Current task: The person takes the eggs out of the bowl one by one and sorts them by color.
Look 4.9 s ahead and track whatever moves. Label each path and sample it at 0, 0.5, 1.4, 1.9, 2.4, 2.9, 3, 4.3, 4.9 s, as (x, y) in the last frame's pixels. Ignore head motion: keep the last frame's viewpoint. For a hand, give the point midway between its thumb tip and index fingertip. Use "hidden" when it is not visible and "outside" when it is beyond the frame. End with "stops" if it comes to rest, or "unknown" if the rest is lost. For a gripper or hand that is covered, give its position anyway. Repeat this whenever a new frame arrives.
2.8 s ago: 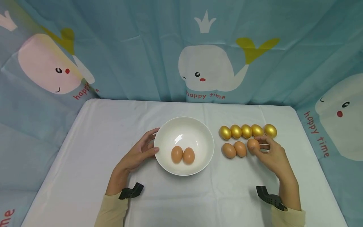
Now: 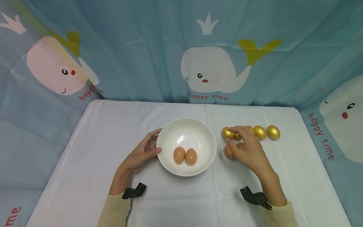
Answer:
brown egg: (179, 155) (179, 155) (179, 155) (179, 155) (177, 155) (175, 154) (176, 154) (187, 146) (203, 143)
right hand: (225, 137) (205, 137) (175, 148) (170, 153) (174, 157) (171, 157) (172, 157) (180, 149) (198, 146)

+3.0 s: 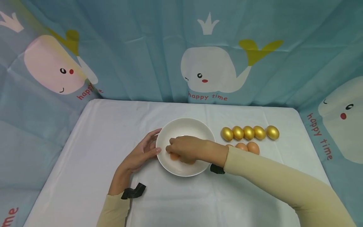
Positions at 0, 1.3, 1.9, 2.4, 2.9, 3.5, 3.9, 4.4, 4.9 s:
brown egg: (175, 154) (187, 146) (203, 143) (225, 141) (241, 139) (258, 138) (265, 140) (268, 144) (266, 148)
right hand: (171, 157) (180, 150) (198, 146) (224, 142) (240, 139) (258, 137) (263, 137) (266, 141) (265, 147)

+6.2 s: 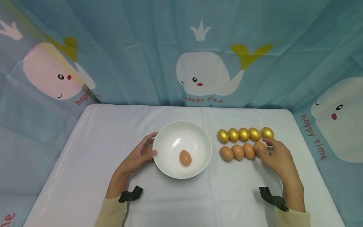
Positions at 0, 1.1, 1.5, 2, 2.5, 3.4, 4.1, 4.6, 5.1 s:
brown egg: (185, 158) (185, 158) (185, 158) (185, 158) (185, 158) (183, 155) (183, 157) (186, 153) (194, 152)
right hand: (257, 145) (221, 132) (206, 130) (183, 140) (177, 148) (181, 156) (179, 159) (182, 156) (189, 155)

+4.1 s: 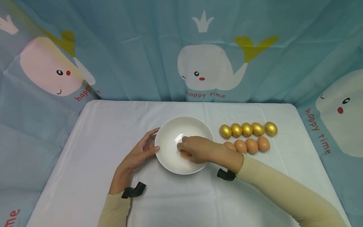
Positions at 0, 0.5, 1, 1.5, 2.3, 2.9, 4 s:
brown egg: (185, 153) (188, 150) (197, 149) (217, 140) (240, 135) (268, 130) (282, 137)
right hand: (181, 156) (184, 152) (192, 152) (213, 142) (240, 136) (266, 128) (281, 134)

